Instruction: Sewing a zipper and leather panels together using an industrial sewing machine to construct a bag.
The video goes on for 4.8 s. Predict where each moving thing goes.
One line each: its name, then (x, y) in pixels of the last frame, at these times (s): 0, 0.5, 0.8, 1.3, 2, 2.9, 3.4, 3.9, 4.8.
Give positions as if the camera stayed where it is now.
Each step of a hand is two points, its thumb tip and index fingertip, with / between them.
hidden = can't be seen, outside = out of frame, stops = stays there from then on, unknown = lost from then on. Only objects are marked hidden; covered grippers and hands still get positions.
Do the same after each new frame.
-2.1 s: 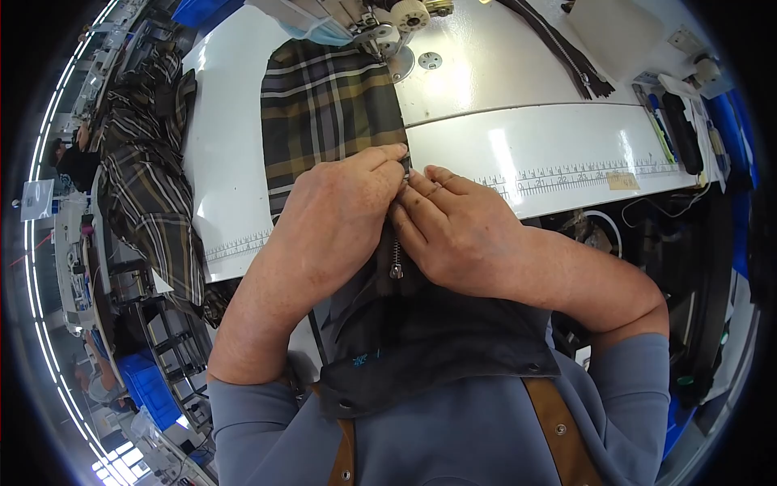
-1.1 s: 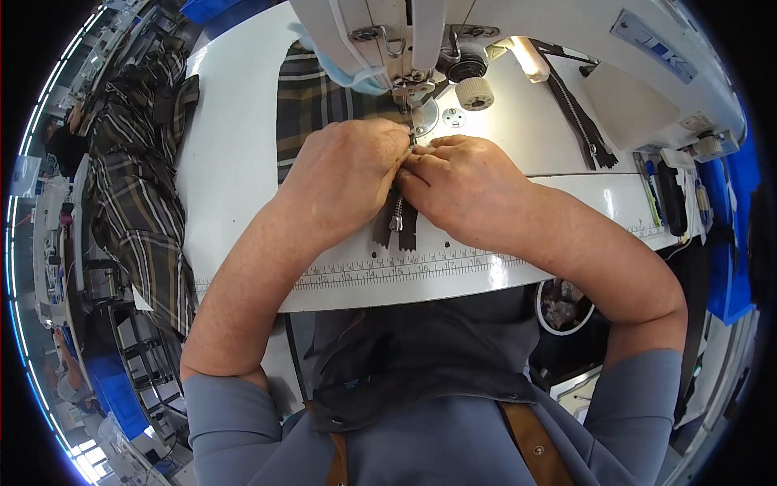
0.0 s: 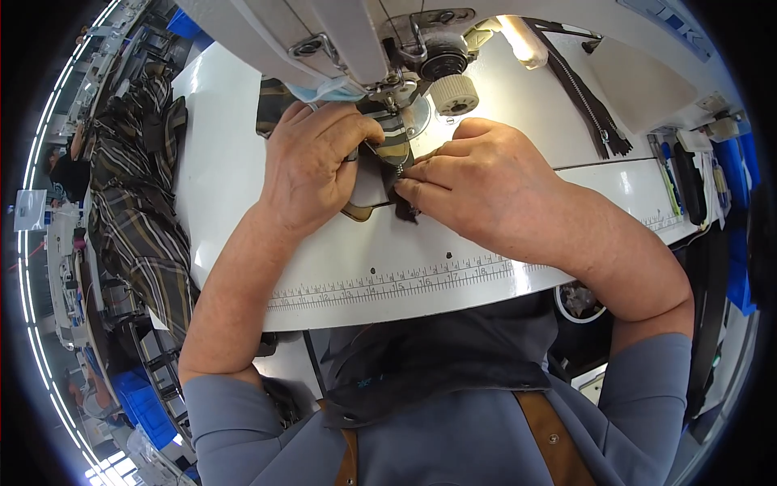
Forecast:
plaid fabric panel: (318, 107) (324, 117) (303, 112) (277, 112) (269, 142) (282, 143) (298, 105) (296, 111) (270, 137)
dark metal-toothed zipper: (398, 176) (399, 189) (395, 176) (390, 153) (388, 146) hidden hidden hidden hidden
left hand: (345, 155)/(370, 135) (365, 180)/(391, 163) (366, 164)/(388, 146) (368, 146)/(388, 123) (370, 143)/(383, 124) (409, 217)/(419, 184) (393, 147)/(374, 116) (387, 130)/(383, 106) (352, 204)/(366, 151)
right hand: (438, 208)/(425, 188) (441, 223)/(432, 209) (438, 203)/(433, 192) (427, 186)/(428, 176) (424, 176)/(424, 163) (415, 179)/(432, 155) (410, 176)/(428, 154) (408, 178)/(419, 153) (415, 182)/(434, 175)

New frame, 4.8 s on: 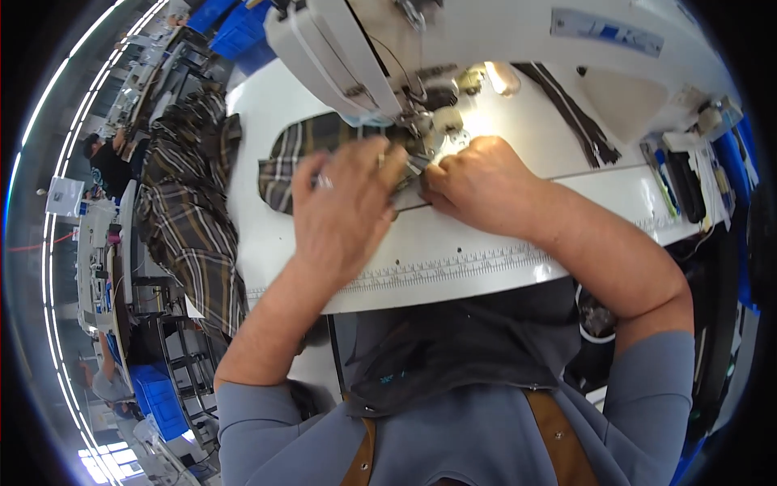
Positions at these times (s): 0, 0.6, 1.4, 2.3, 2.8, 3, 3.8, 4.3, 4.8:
plaid fabric panel: (318, 152) (334, 152) (336, 161) (345, 161) (337, 159) stops
left hand: (382, 210)/(394, 166) (391, 177)/(408, 145) (395, 186)/(417, 161) (406, 186)/(418, 170) (397, 184)/(420, 159) (396, 178)/(419, 152) (402, 168)/(417, 150) (398, 177)/(420, 148) (400, 179)/(421, 149)
right hand: (434, 193)/(450, 189) (432, 201)/(444, 183) (432, 211)/(455, 204) (451, 171)/(431, 154) (449, 164)/(448, 157) (453, 157)/(464, 153) (462, 137)/(472, 129) (460, 79)/(455, 114) (457, 79)/(455, 122)

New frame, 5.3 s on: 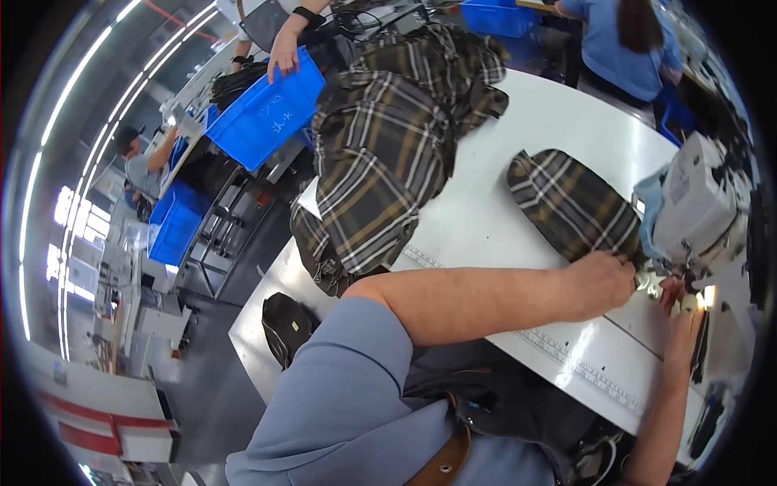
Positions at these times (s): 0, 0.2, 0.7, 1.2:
plaid fabric panel: (577, 207) (576, 204) (584, 202) (587, 193)
right hand: (682, 285)/(664, 286) (686, 282)/(666, 289) (690, 272)/(670, 283) (691, 262)/(672, 280)

